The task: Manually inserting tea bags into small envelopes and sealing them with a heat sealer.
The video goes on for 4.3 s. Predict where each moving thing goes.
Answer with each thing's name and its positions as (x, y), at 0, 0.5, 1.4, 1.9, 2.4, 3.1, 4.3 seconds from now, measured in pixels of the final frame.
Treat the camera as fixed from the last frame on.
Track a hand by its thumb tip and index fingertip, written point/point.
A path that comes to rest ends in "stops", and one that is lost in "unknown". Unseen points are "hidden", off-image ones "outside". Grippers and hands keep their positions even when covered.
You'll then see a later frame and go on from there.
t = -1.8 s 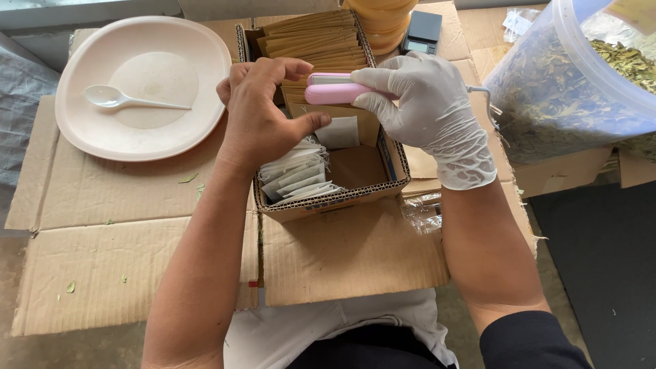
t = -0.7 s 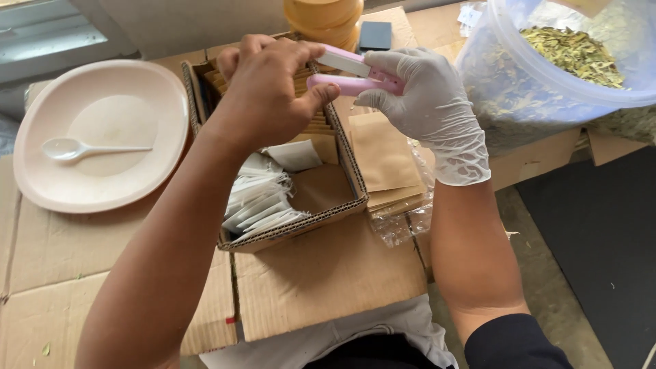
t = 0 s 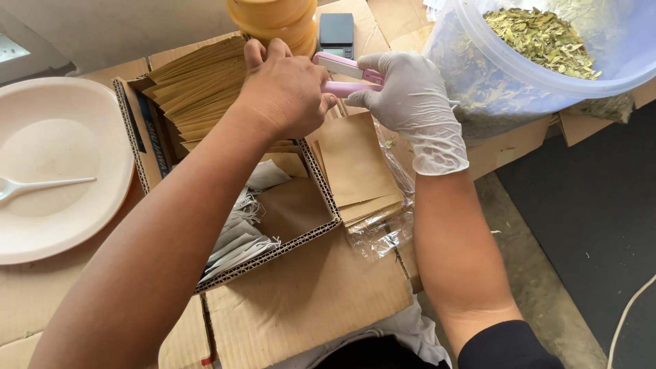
pink heat sealer: (354, 79) (343, 93) (351, 87) (353, 88) (351, 88) (350, 93) (369, 124)
small brown paper envelope: (355, 159) (355, 159) (355, 159) (355, 159) (355, 159) (355, 159) (338, 73)
left hand: (335, 95)/(314, 95) (334, 109)/(326, 115) (342, 125)/(326, 122) (341, 142)/(326, 119) (344, 147)/(323, 116) (337, 126)/(329, 112) (298, 57)/(304, 66)
right hand: (350, 98)/(355, 72) (339, 100)/(352, 102) (348, 109)/(355, 85) (347, 110)/(355, 87) (347, 111)/(354, 88) (353, 128)/(350, 100) (356, 85)/(375, 34)

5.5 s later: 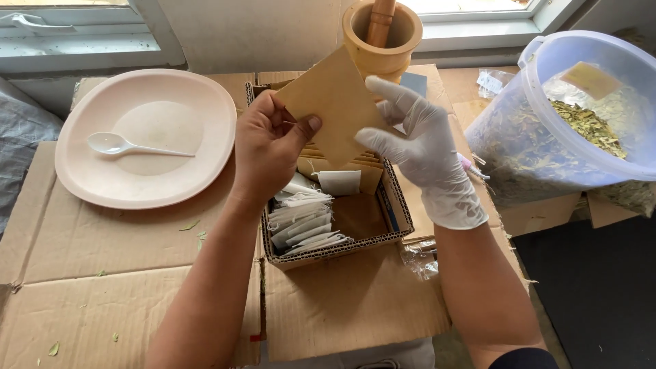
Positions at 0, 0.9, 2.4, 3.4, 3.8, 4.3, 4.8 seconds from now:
small brown paper envelope: (333, 106) (342, 148) (326, 150) (325, 145) (324, 147) (328, 144) (329, 145)
white tea bag: (339, 182) (339, 182) (339, 182) (359, 133) (373, 102) (373, 101) (361, 110)
left hand: (320, 119)/(304, 111) (336, 185)/(340, 101) (337, 173)/(330, 125) (326, 171)/(331, 118) (330, 173)/(331, 119) (328, 173)/(331, 103) (337, 171)/(328, 106)
right hand: (362, 131)/(368, 79) (359, 146)/(366, 102) (363, 149)/(349, 119) (378, 120)/(384, 125) (385, 120)/(383, 95) (378, 123)/(388, 101) (351, 138)/(349, 122)

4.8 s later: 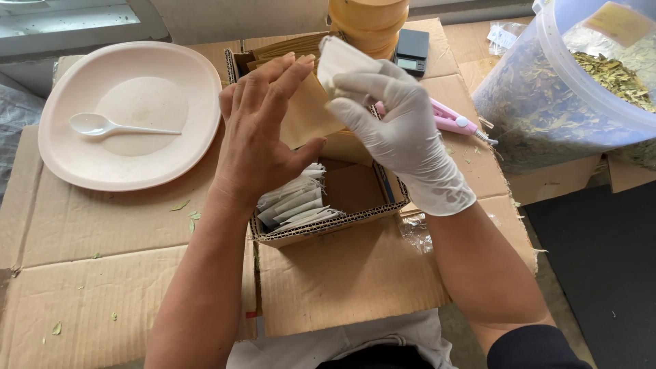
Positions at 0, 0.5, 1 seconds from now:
white tea bag: (345, 70) (343, 82) (334, 80)
left hand: (322, 140)/(305, 66) (328, 138)/(321, 77) (317, 135)/(310, 85)
right hand: (332, 101)/(331, 83) (322, 92)/(326, 102) (322, 88)/(327, 104)

